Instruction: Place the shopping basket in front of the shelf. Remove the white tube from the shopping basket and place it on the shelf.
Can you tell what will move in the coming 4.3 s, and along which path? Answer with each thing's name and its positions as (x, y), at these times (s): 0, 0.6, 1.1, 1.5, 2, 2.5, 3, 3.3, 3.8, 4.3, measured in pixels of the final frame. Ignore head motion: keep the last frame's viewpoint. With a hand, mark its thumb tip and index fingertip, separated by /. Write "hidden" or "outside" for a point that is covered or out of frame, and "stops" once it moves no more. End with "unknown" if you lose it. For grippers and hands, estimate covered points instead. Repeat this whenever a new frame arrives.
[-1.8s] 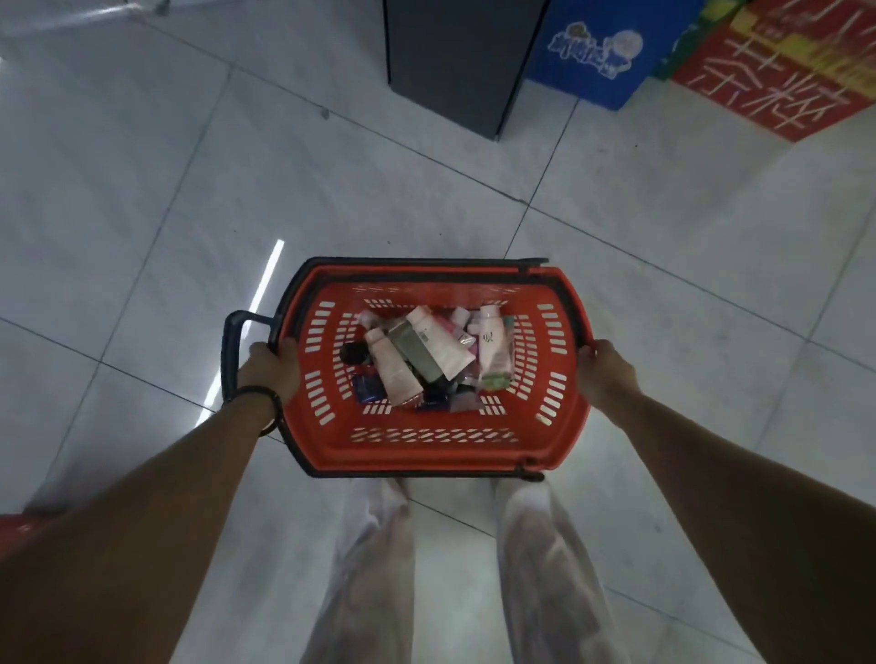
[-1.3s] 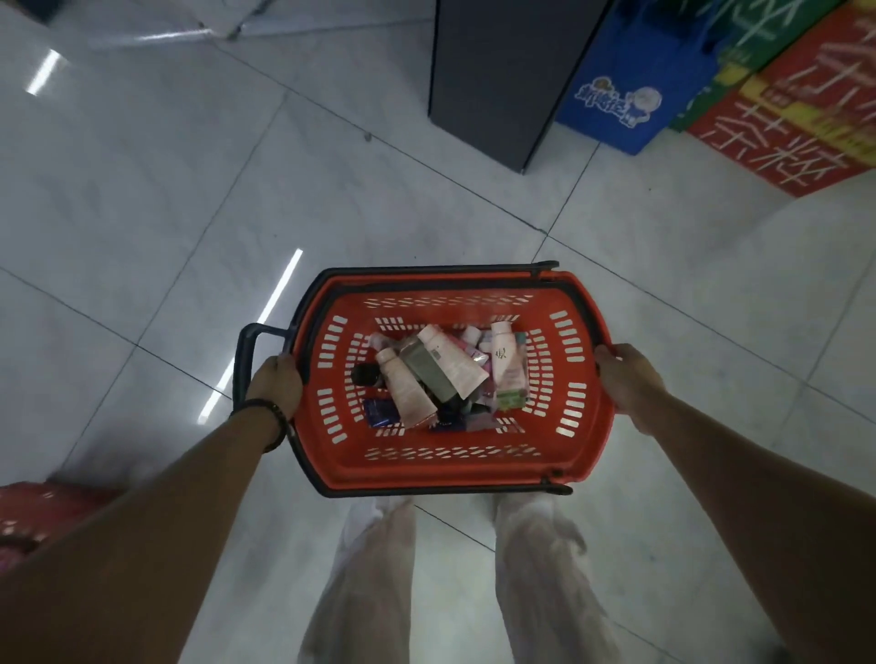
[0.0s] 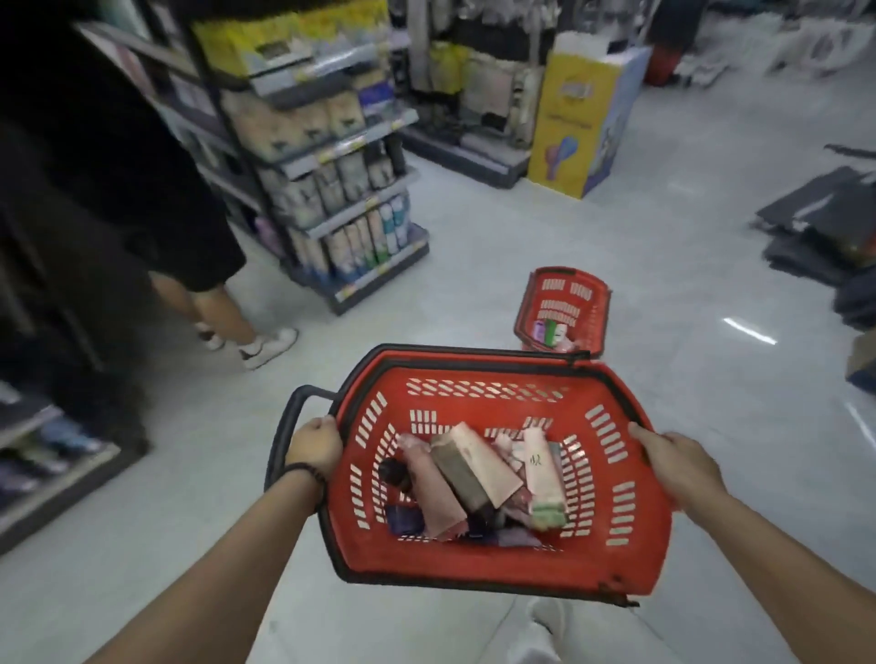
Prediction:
red shopping basket: (493, 472) (153, 516) outside outside outside outside outside outside stops
white tube with beige tab: (433, 489) (433, 489) (433, 489) (433, 489) (433, 489) (433, 489) (433, 489) (433, 489) (433, 489) (10, 592)
left hand: (323, 420)/(342, 439) outside outside unknown
right hand: (632, 423)/(642, 455) (243, 377)/(265, 399) outside/(43, 426) outside outside outside/(7, 447) (47, 482)/(72, 483) (61, 487)/(85, 484) (17, 541)/(34, 529) (54, 554)/(51, 538)

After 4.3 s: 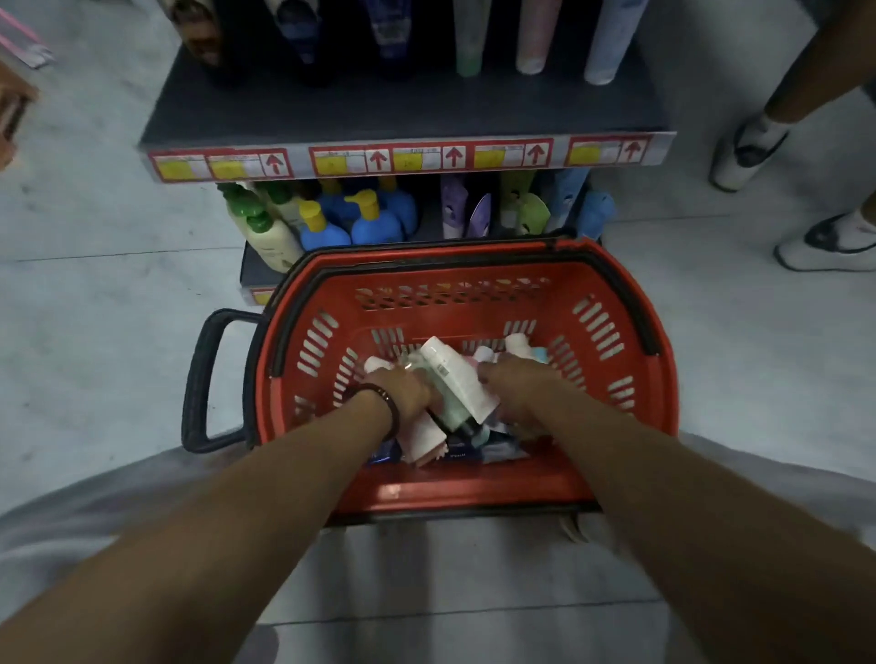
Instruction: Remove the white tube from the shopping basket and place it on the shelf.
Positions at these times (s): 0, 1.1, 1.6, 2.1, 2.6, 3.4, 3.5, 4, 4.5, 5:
white tube with beige tab: (411, 422) (392, 378) (418, 342) (350, 219) (97, 48) outside outside outside outside outside
white tube with beige tab: (458, 379) (464, 365) (448, 304) (275, 23) outside outside outside hidden hidden hidden
left hand: (421, 426)/(441, 407) (392, 395)/(400, 382) (412, 338)/(416, 311) (241, 120)/(261, 93) outside outside outside outside outside outside
right hand: (496, 417)/(489, 375) (479, 378)/(474, 368) (448, 278)/(454, 263) (324, 119)/(304, 92) outside outside outside outside outside outside

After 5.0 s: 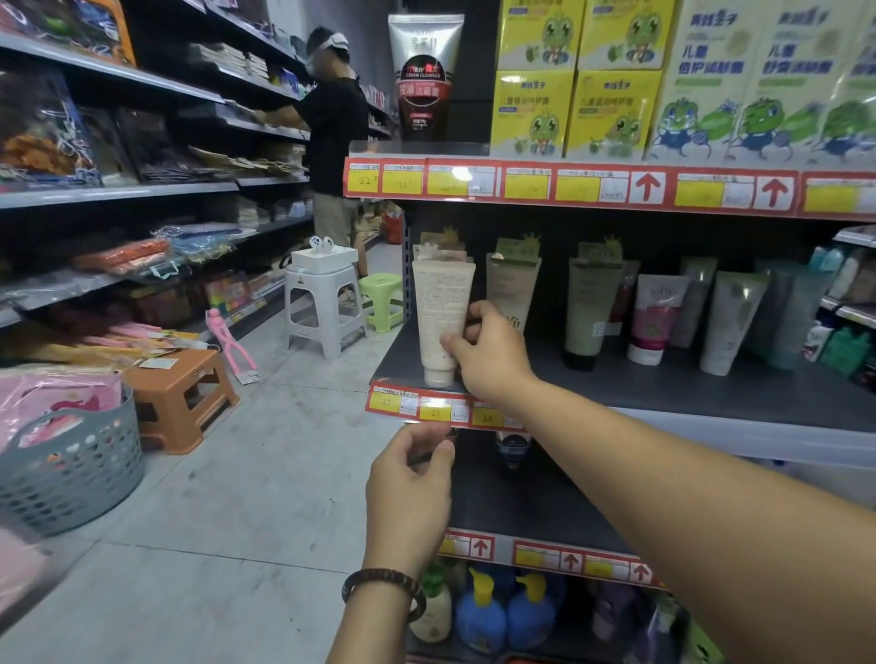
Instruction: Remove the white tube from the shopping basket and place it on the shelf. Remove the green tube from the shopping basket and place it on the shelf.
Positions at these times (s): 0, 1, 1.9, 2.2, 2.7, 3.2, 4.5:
white tube with beige tab: (442, 318) (429, 305) stops
green tube with black cap: outside outside outside outside outside outside (651, 315)
white tube with green tab: outside outside outside outside outside outside (526, 322)
left hand: (442, 436)/(448, 427) (610, 622)/(602, 634) outside outside outside outside (522, 313)/(510, 275)
right hand: (446, 332)/(457, 314) (610, 539)/(619, 550) outside outside outside outside (638, 309)/(646, 294)

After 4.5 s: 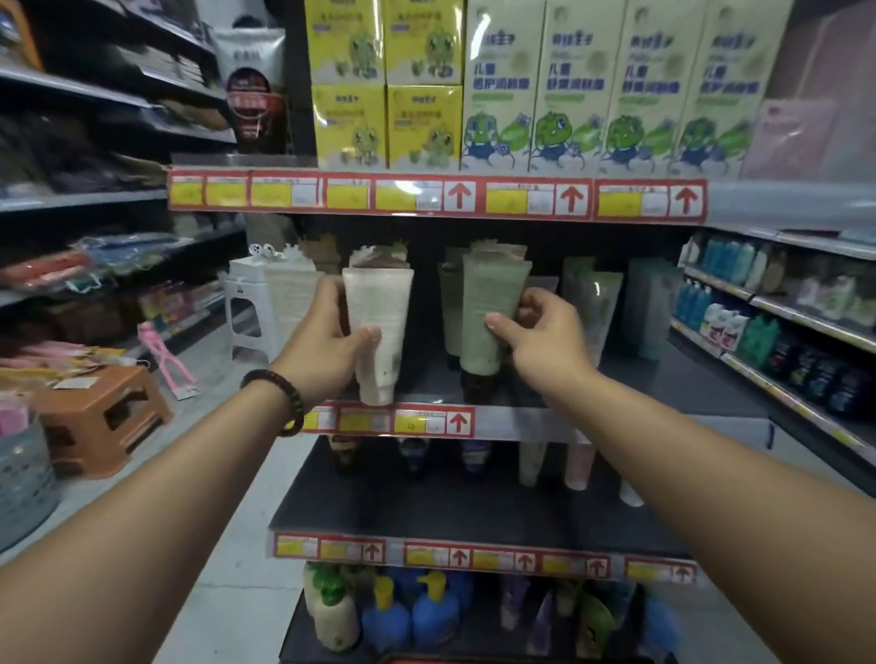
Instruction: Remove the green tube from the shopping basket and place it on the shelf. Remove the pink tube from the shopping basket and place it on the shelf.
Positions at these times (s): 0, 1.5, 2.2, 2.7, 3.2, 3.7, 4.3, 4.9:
green tube with black cap: (489, 318) (467, 327) stops
pink tube with white cap: outside outside outside outside outside outside (550, 653) (493, 504)
pink tube with white cap: outside outside outside outside outside outside (599, 660) (568, 345)
left hand: (374, 320)/(361, 283) (398, 396)/(366, 357) outside outside outside outside (555, 646)/(557, 599) (499, 501)/(488, 473)
right hand: (486, 312)/(496, 296) (504, 382)/(510, 374) outside outside outside outside (587, 593)/(580, 595) (578, 306)/(580, 317)

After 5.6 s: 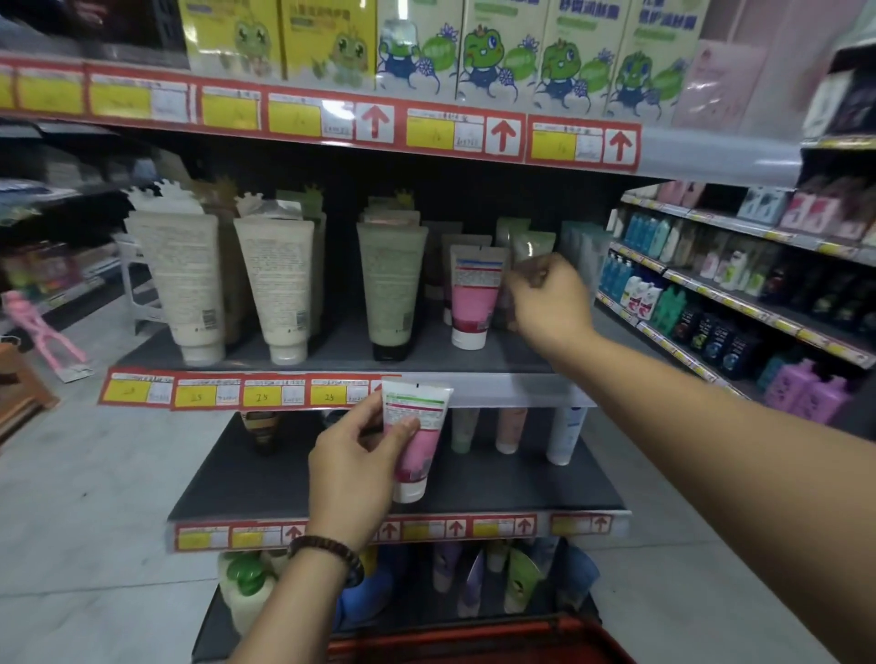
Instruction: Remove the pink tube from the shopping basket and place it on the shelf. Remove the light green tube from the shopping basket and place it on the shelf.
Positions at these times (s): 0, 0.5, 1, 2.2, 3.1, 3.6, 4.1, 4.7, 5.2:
pink tube with white cap: (413, 440) (456, 385) (486, 303) hidden hidden hidden (484, 303) stops
light green tube with white cap: hidden hidden hidden outside outside outside (480, 582) (501, 418) (502, 403)
light green tube with white cap: hidden hidden hidden outside outside outside (530, 559) (558, 298) (523, 294)
left hand: (412, 416)/(406, 390) (414, 397)/(402, 362) (448, 458)/(462, 442) outside outside outside (486, 580)/(483, 554) (508, 404)/(510, 388) (501, 383)/(511, 367)
right hand: (503, 269)/(513, 276) (463, 380)/(464, 347) (495, 296)/(500, 277) outside outside outside (559, 594)/(548, 552) (576, 298)/(582, 284) (544, 290)/(546, 278)

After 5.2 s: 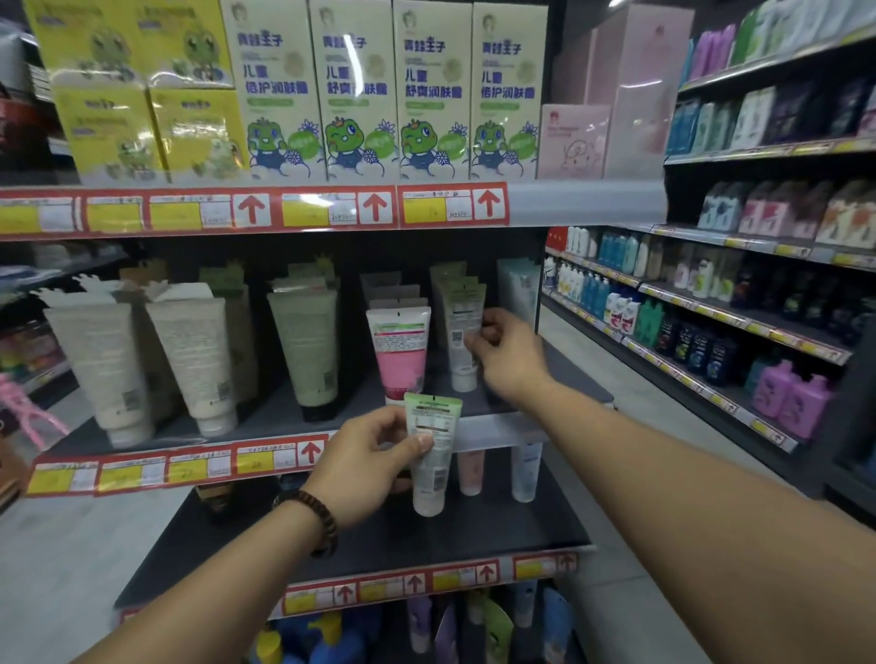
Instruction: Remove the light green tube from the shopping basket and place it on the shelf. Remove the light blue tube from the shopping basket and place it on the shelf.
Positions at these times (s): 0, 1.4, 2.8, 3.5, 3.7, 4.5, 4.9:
light green tube with white cap: (431, 452) (467, 346) hidden hidden hidden (474, 349) (474, 349)
light blue tube: hidden hidden outside outside outside outside (500, 563)
light blue tube: hidden hidden outside outside outside outside (564, 508)
left hand: (426, 433)/(434, 416) (446, 448)/(454, 451) outside outside outside outside/(495, 656) (501, 527)/(497, 508)
right hand: (471, 333)/(474, 321) (473, 354)/(480, 339) outside outside outside outside/(512, 654) (551, 487)/(547, 470)

